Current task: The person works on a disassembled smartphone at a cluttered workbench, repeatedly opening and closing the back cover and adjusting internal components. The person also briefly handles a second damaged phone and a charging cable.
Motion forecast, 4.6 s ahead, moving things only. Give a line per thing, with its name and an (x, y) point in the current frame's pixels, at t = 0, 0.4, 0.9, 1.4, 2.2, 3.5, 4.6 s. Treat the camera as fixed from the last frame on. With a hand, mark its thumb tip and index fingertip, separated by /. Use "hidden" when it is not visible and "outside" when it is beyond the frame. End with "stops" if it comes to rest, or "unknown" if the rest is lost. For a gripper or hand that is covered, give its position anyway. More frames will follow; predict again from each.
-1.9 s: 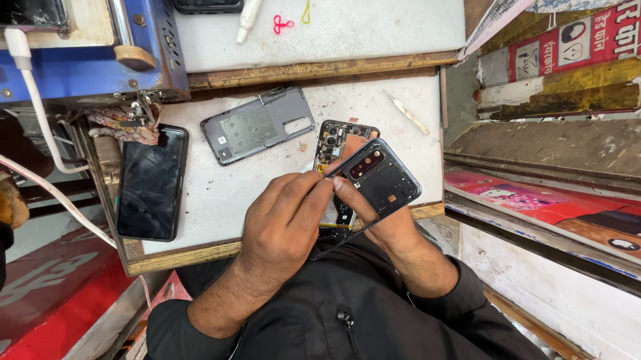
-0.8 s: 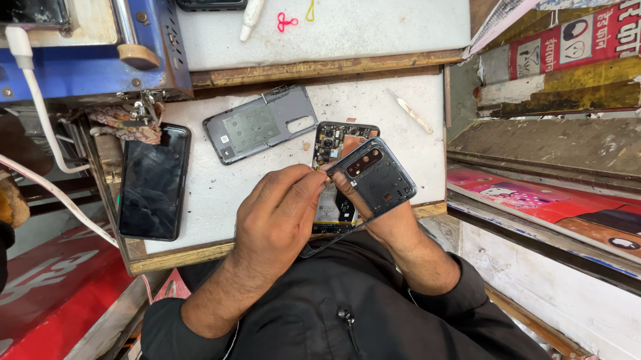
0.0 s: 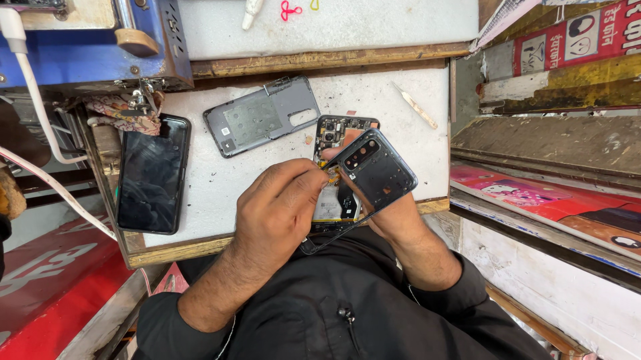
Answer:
left hand: (317, 184)/(320, 172) (322, 182)/(319, 171) (319, 179)/(320, 175) (316, 178)/(316, 171) (318, 180)/(321, 166) (324, 178)/(323, 168) (318, 188)/(323, 196)
right hand: (343, 172)/(346, 136) (344, 174)/(348, 140) (343, 173)/(342, 146) (334, 169)/(335, 147) (329, 168)/(331, 150) (334, 169)/(337, 149) (329, 187)/(329, 176)

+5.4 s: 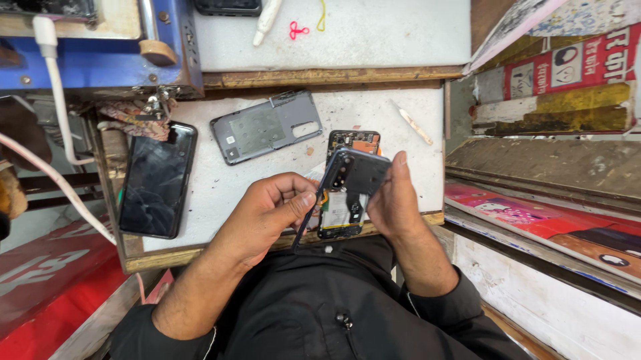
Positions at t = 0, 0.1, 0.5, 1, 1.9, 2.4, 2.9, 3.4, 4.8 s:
dark blue phone midframe with camera cover: (343, 198) (340, 195) (342, 192) (348, 191) (353, 199) (349, 206) (346, 209) (343, 209) (358, 224)
opened smartphone body with exposed battery: (346, 184) (346, 184) (346, 186) (345, 187) (346, 202) (343, 208) (335, 213) (334, 214) (346, 227)
left hand: (311, 198)/(318, 201) (314, 194)/(322, 195) (313, 190)/(319, 192) (319, 194)/(319, 191) (327, 203)/(329, 191) (324, 201)/(327, 197) (327, 209)/(324, 205) (331, 196)/(318, 206) (349, 247)/(341, 241)
right hand: (402, 153)/(354, 152) (388, 157)/(356, 150) (371, 168)/(363, 136) (362, 174)/(384, 127) (363, 179)/(357, 164) (355, 183)/(357, 170) (353, 185)/(356, 173) (344, 194)/(354, 183) (378, 192)/(365, 183)

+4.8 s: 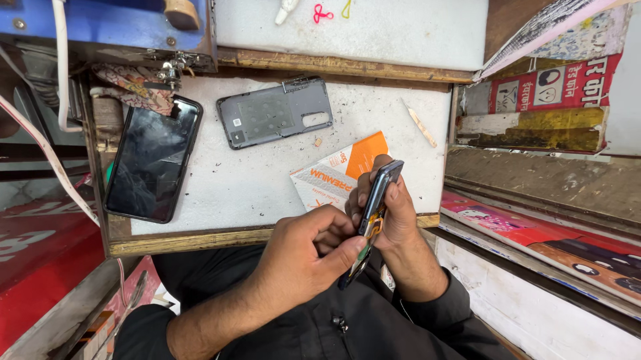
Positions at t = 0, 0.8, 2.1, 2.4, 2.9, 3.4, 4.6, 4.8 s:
dark blue phone midframe with camera cover: (371, 220) (368, 195) (389, 212) (381, 199) (349, 217) (334, 165) (331, 164) (350, 181)
opened smartphone body with exposed battery: (369, 222) (366, 198) (387, 213) (379, 202) (349, 220) (336, 165) (332, 161) (350, 179)
left hand: (362, 243)/(353, 236) (332, 220)/(329, 188) (372, 252)/(362, 228) (355, 234)/(352, 209) (321, 207)/(362, 182) (340, 206)/(333, 128) (333, 185)/(319, 122) (350, 194)/(343, 145)
right hand: (394, 190)/(378, 179) (388, 165)/(369, 140) (408, 203)/(399, 176) (401, 190)/(392, 162) (353, 171)/(334, 163) (356, 222)/(355, 192) (356, 215)/(371, 179) (365, 201)/(372, 191)

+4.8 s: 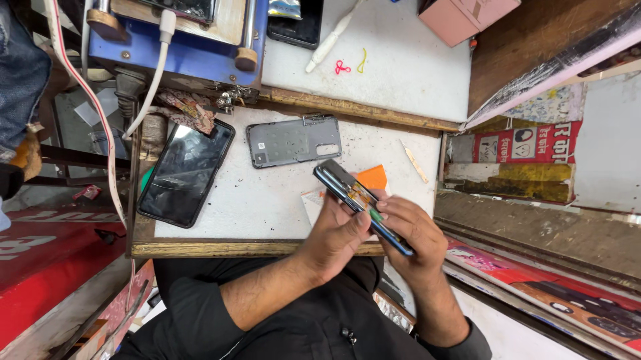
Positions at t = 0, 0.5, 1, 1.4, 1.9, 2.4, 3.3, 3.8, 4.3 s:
dark blue phone midframe with camera cover: (363, 206) (382, 227) (385, 208) (384, 205) (382, 204) (381, 205) (381, 190) (378, 200) (376, 200)
opened smartphone body with exposed battery: (363, 204) (382, 224) (385, 209) (383, 206) (382, 205) (381, 206) (380, 196) (378, 205) (376, 206)
white-handled craft knife: (415, 162) (415, 162) (421, 161) (398, 177) (350, 210) (347, 211) (335, 216) (344, 234) (344, 248)
left hand: (364, 216)/(356, 175) (367, 189)/(364, 187) (404, 151)/(404, 151) (366, 165)/(362, 161) (359, 214)/(351, 205) (356, 214)/(349, 205) (350, 208)/(339, 205) (356, 215)/(345, 218) (354, 215)/(342, 225)
right hand: (374, 224)/(383, 215) (398, 244)/(401, 230) (405, 223)/(402, 207) (409, 217)/(404, 202) (406, 217)/(401, 201) (404, 217)/(399, 203) (397, 199)/(397, 181) (391, 213)/(395, 191) (386, 215)/(392, 193)

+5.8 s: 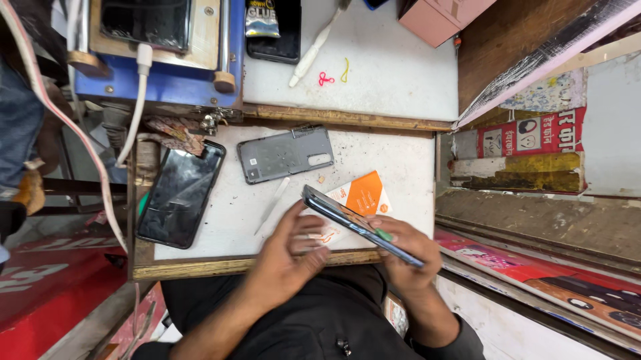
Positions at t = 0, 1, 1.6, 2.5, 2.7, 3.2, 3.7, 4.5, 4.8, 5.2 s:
dark blue phone midframe with camera cover: (361, 226) (317, 199) (332, 207) (328, 203) (329, 204) (328, 205) (321, 209) (331, 231) stops
opened smartphone body with exposed battery: (361, 225) (315, 199) (330, 207) (325, 203) (326, 204) (325, 205) (320, 209) (330, 231) stops
left hand: (328, 252)/(308, 199) (347, 240)/(301, 166) (348, 241)/(311, 163) (348, 236)/(307, 160) (349, 245)/(303, 162) (348, 241)/(303, 163) (334, 236)/(309, 166) (339, 269)/(324, 184) (341, 265)/(329, 184) (345, 262)/(322, 185)
right hand: (380, 246)/(390, 236) (346, 235)/(348, 224) (352, 219)/(348, 205) (345, 223)/(346, 214) (347, 227)/(350, 218) (345, 223)/(343, 216) (341, 228)/(339, 215) (336, 251)/(324, 177) (343, 223)/(332, 173) (348, 233)/(334, 179)

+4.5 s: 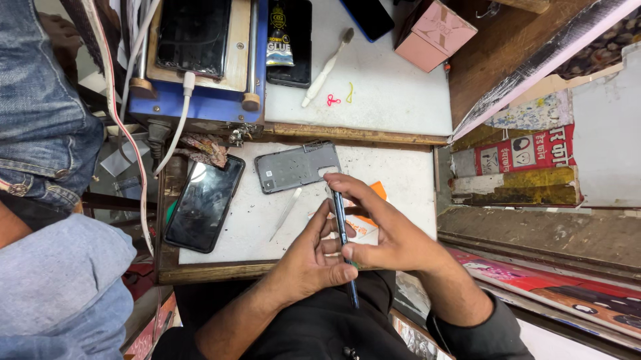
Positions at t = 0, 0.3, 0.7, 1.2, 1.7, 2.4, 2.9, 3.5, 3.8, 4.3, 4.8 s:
dark blue phone midframe with camera cover: (343, 236) (347, 237) (346, 238) (345, 238) (344, 234) (331, 201) (346, 188) (347, 191) (349, 193) (340, 197) (364, 213)
opened smartphone body with exposed battery: (342, 236) (345, 237) (341, 238) (342, 238) (343, 234) (330, 201) (336, 192) (336, 198) (337, 203) (336, 200) (364, 212)
left hand: (351, 269)/(333, 195) (353, 266)/(338, 195) (356, 265)/(332, 196) (354, 261)/(330, 199) (348, 245)/(342, 203) (341, 214)/(318, 166) (351, 215)/(309, 161) (318, 200)/(301, 167) (332, 211)/(304, 168) (349, 213)/(319, 169) (358, 207)/(349, 180)
right hand: (348, 253)/(335, 186) (353, 228)/(341, 183) (358, 238)/(343, 188) (352, 235)/(340, 184) (352, 222)/(342, 174) (359, 258)/(353, 219) (373, 236)/(376, 209) (378, 228)/(384, 209) (371, 223)/(378, 202) (372, 226)/(375, 210) (397, 249)/(399, 226)

